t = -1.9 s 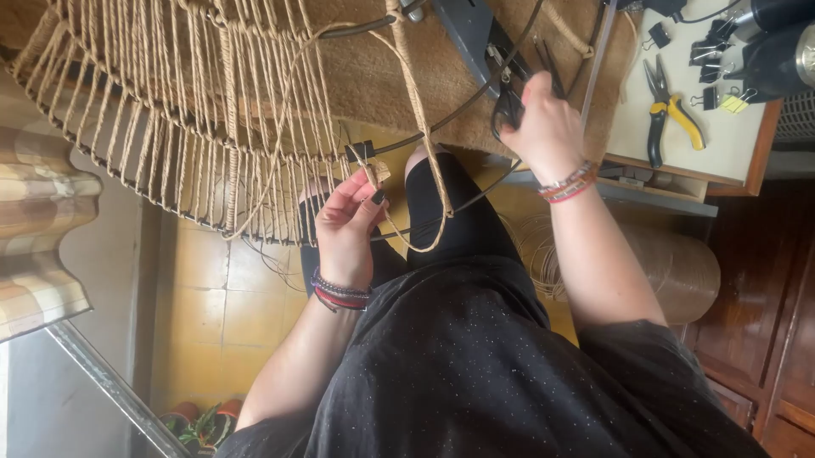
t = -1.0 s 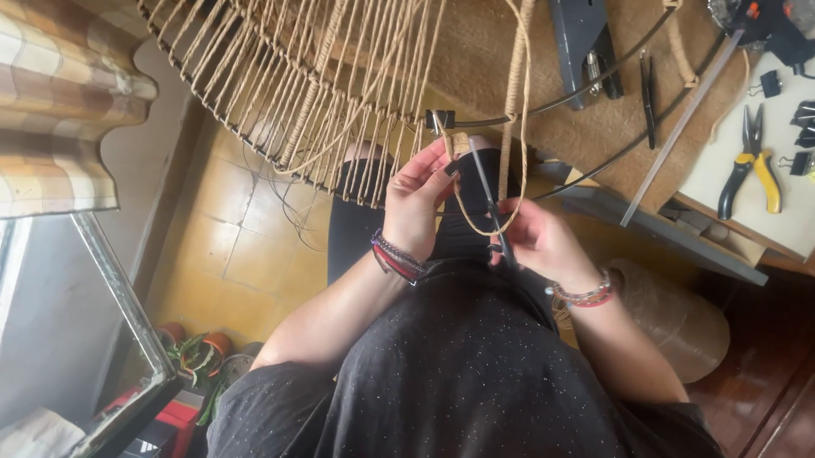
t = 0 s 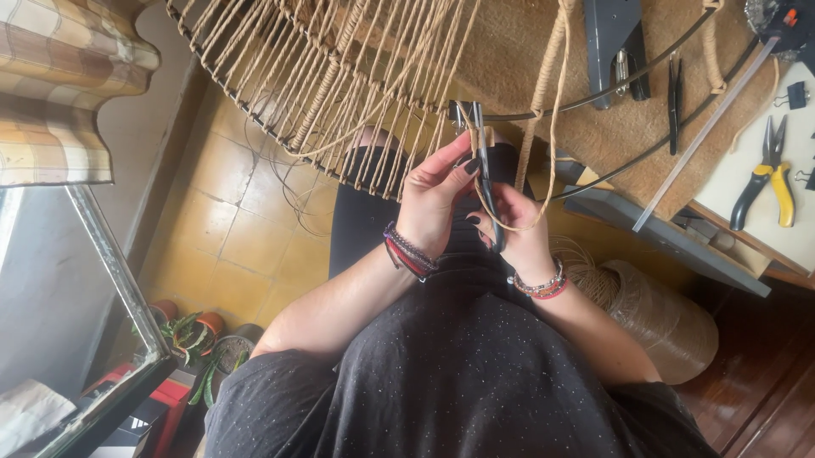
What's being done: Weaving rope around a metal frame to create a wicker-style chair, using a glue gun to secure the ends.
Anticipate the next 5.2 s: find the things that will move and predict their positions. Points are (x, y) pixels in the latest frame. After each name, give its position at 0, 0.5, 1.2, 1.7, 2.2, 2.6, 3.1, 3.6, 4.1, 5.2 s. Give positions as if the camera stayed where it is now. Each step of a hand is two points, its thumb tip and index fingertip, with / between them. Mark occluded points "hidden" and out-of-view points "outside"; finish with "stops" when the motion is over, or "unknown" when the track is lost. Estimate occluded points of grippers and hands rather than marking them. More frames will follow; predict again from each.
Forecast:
black-handled scissors: (485, 182) (486, 183) (588, 109) (567, 52) (564, 65) stops
black and orange glue gun: (792, 25) (792, 25) (792, 25) (792, 25) (792, 25) outside outside outside (604, 129) (529, 132)
loose tan rope strand: (483, 200) (481, 198) (479, 187) (482, 177) (485, 177) (481, 178) (483, 180) (479, 181) (469, 193) (469, 200)
right hand: (467, 214)/(473, 193) (467, 213)/(473, 203) (600, 142)/(616, 127) (583, 95)/(595, 63) (578, 144)/(596, 101) outside outside outside (616, 162)/(611, 107) (554, 157)/(568, 107)

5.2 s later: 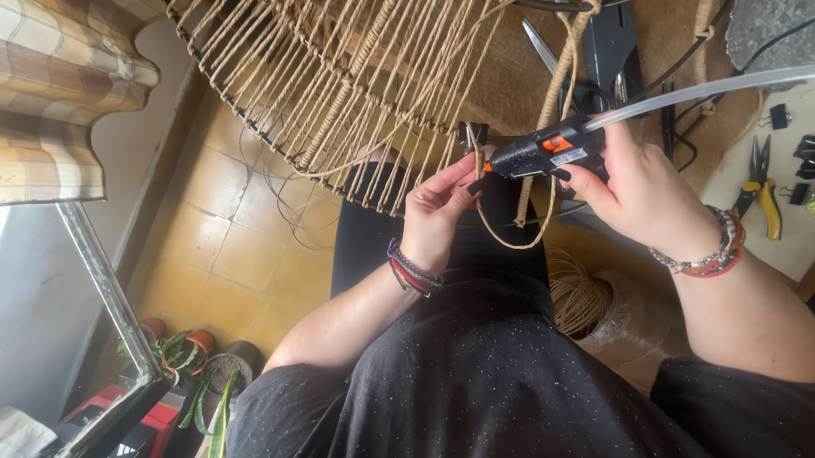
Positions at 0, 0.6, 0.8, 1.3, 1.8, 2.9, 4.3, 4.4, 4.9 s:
black and orange glue gun: (548, 150) (549, 149) (547, 149) (547, 151) (553, 149) (547, 165) (792, 67) (783, 61) (779, 67)
loose tan rope strand: (481, 215) (481, 216) (481, 216) (481, 217) (480, 218) (483, 218) (492, 200) (494, 203) (502, 203)
left hand: (476, 187)/(473, 156) (476, 187)/(473, 157) (475, 188)/(473, 158) (475, 190)/(471, 157) (474, 191)/(472, 160) (479, 192)/(475, 156) (489, 187)/(487, 152) (484, 188)/(486, 153) (497, 183)/(490, 145)
right hand: (567, 174)/(580, 125) (569, 174)/(585, 110) (568, 173)/(586, 108) (561, 175)/(586, 128) (569, 173)/(597, 126) (563, 190)/(590, 149) (782, 105)/outside (791, 93)/outside (667, 167)/(659, 145)

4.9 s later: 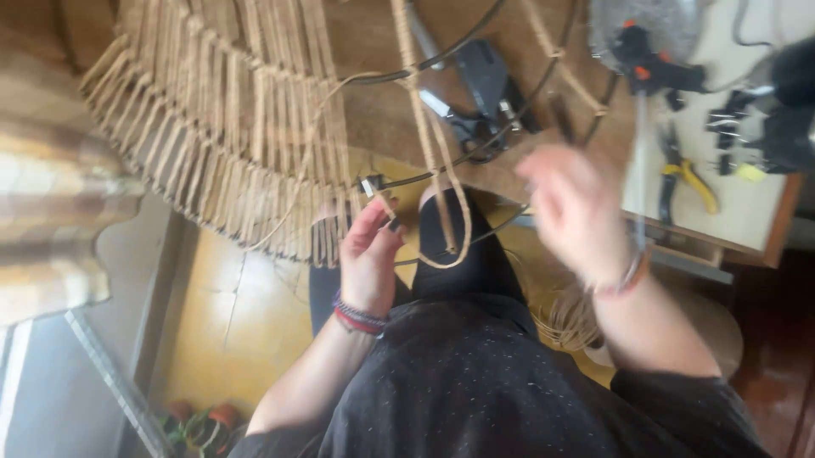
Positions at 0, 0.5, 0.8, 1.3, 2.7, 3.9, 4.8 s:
loose tan rope strand: (410, 242) (404, 235) (407, 231) (408, 232) (405, 237) (399, 234) (392, 226)
left hand: (400, 225)/(386, 194) (385, 215)/(392, 198) (392, 206)/(401, 192) (394, 205)/(402, 195) (399, 199)/(430, 213) (382, 226)/(377, 227) (328, 201)/(334, 204)
right hand: (536, 182)/(521, 165) (408, 249)/(419, 252) (410, 248)/(421, 249) (413, 246)/(423, 246) (409, 250)/(422, 250) (409, 252)/(418, 248) (422, 236)/(427, 214)

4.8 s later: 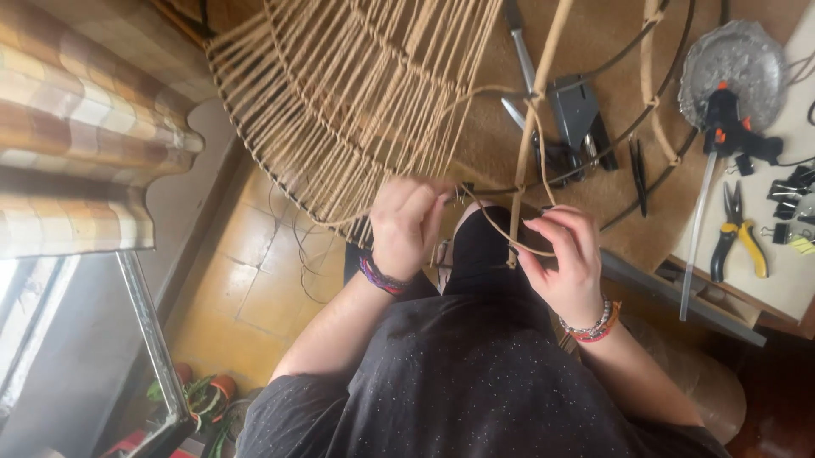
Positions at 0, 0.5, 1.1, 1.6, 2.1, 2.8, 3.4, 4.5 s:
loose tan rope strand: (497, 226) (518, 20) (552, 135) (475, 265) (453, 169) (465, 151) (457, 125) (443, 90)
black binder clip: (463, 191) (463, 191) (463, 191) (463, 191) (456, 186) (649, 114) (632, 127) (632, 127)
left hand: (447, 193)/(447, 198) outside (436, 43)/(466, 81) (488, 62)/(514, 66) (512, 27)/(498, 73) (485, 65)/(498, 60) (469, 20)/(509, 30) (432, 149)/(439, 92)
right hand: (517, 241)/(529, 222) (540, 184)/(521, 113) outside (549, 207)/(555, 169) (453, 189)/(455, 189) (670, 130)/(687, 110) (543, 70)/(567, 71) (516, 62)/(551, 57)

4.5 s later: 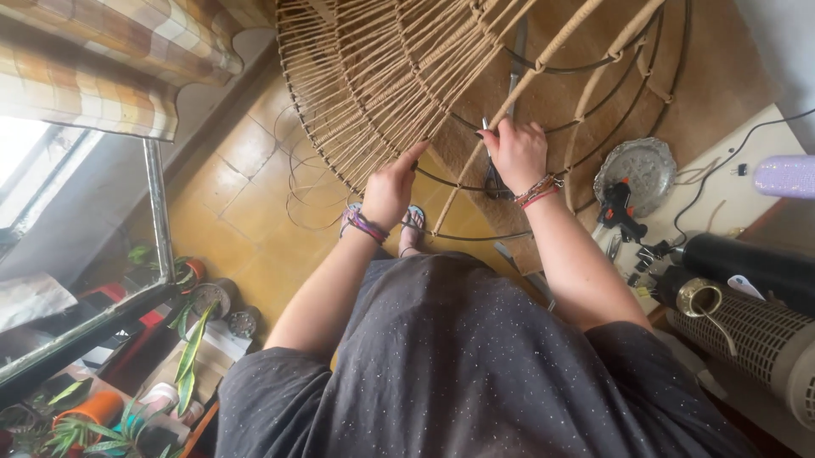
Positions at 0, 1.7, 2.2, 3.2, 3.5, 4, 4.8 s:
loose tan rope strand: (425, 142) (514, 35) (478, 95) (384, 242) (367, 236) (407, 220) (422, 191)
left hand: (409, 174)/(423, 143) (511, 37)/(506, 51) (436, 94)/(443, 121) (396, 191)/(406, 206) (384, 190)/(381, 175) (401, 199)/(384, 193) (402, 221)/(385, 204)
right hand: (478, 134)/(501, 136) (538, 29)/(528, 37) (570, 58)/(561, 85) (368, 283)/(371, 293) (358, 273)/(360, 279) (429, 225)/(423, 204) (417, 244)/(422, 218)

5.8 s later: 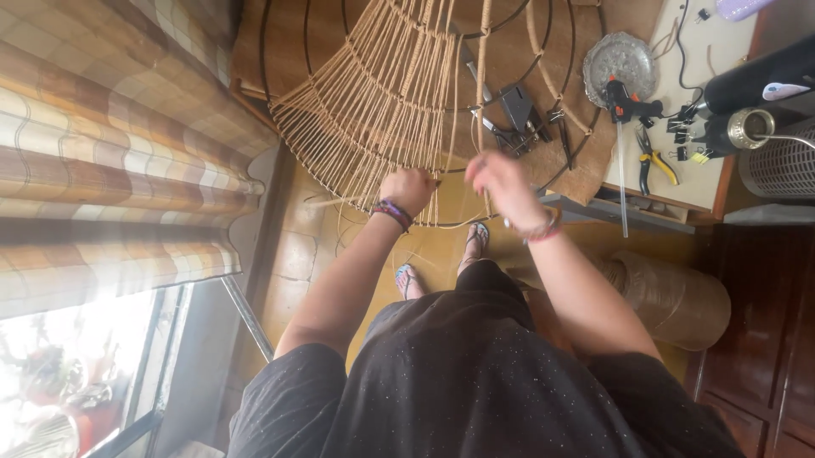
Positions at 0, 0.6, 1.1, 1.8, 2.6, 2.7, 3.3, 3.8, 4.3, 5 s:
loose tan rope strand: (463, 197) (445, 176) (450, 183) (449, 221) (440, 210) (438, 231) (461, 186) (446, 192) (448, 216) (438, 213)
left hand: (439, 184)/(423, 187) (441, 175)/(435, 193) (446, 181)/(430, 195) (438, 172)/(442, 193) (442, 174)/(440, 191) (435, 175)/(434, 198) (440, 194)/(415, 187) (430, 185)/(426, 192) (431, 174)/(442, 190) (431, 162)/(436, 173)
right hand: (480, 165)/(467, 163) (454, 237)/(454, 238) (460, 216)/(444, 195) (460, 240)/(462, 248) (455, 226)/(453, 235) (457, 246)/(454, 248) (468, 169)/(458, 155) (468, 190)/(457, 197) (459, 237)/(459, 247) (452, 241)/(444, 243)

